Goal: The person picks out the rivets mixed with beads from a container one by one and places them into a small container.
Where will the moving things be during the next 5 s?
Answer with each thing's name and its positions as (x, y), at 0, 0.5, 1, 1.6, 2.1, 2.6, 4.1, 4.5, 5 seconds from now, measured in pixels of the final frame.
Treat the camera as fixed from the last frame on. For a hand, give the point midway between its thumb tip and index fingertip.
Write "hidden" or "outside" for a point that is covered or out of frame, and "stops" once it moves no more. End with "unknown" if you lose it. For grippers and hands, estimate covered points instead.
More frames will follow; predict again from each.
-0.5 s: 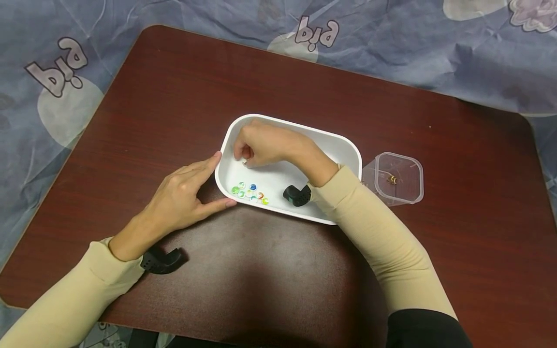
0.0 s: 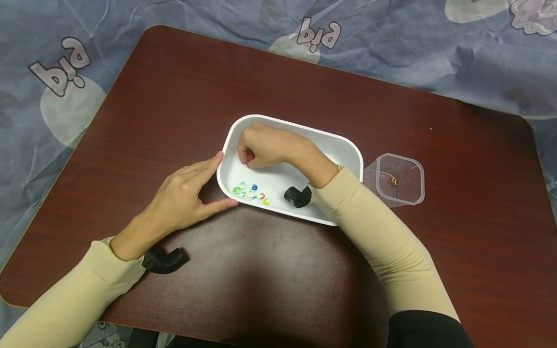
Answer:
small gold rivet: (246, 164) hidden hidden (262, 145) (268, 139) (271, 147) (290, 161) (300, 161) (314, 156)
right hand: (256, 162) (265, 161) (265, 156) (269, 148) (274, 145) (274, 157) (296, 163) (306, 164) (321, 157)

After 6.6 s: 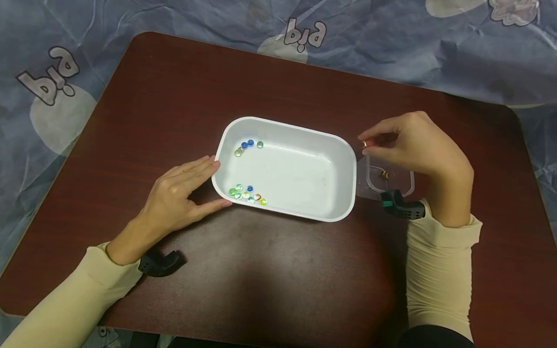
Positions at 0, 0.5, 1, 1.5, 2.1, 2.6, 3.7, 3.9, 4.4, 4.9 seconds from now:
small gold rivet: (365, 144) (393, 140) (411, 144) (392, 156) (371, 169) stops
right hand: (371, 147) (397, 144) (416, 148) (420, 146) (413, 144) (398, 136) (351, 128) (342, 128) (324, 129) (300, 121)

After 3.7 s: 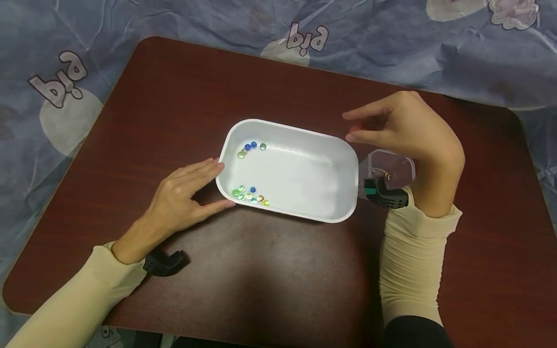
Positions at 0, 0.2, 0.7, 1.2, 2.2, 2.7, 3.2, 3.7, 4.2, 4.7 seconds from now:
right hand: (353, 130) (344, 130) (326, 131) (302, 123) (257, 144) (253, 155) (250, 155) (250, 156) (254, 156) (256, 157)

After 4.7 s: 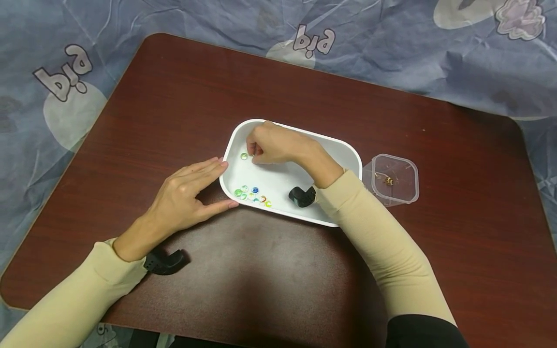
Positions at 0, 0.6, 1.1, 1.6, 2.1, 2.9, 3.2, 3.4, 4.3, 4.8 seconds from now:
small gold rivet: (252, 157) (257, 153) (261, 151) (264, 150) (272, 147) (286, 150) (292, 153) (295, 154) (323, 150) (342, 148)
right hand: (261, 158) (267, 151) (269, 150) (272, 149) (280, 150) (297, 152) (302, 153) (305, 154) (332, 152) (352, 151)

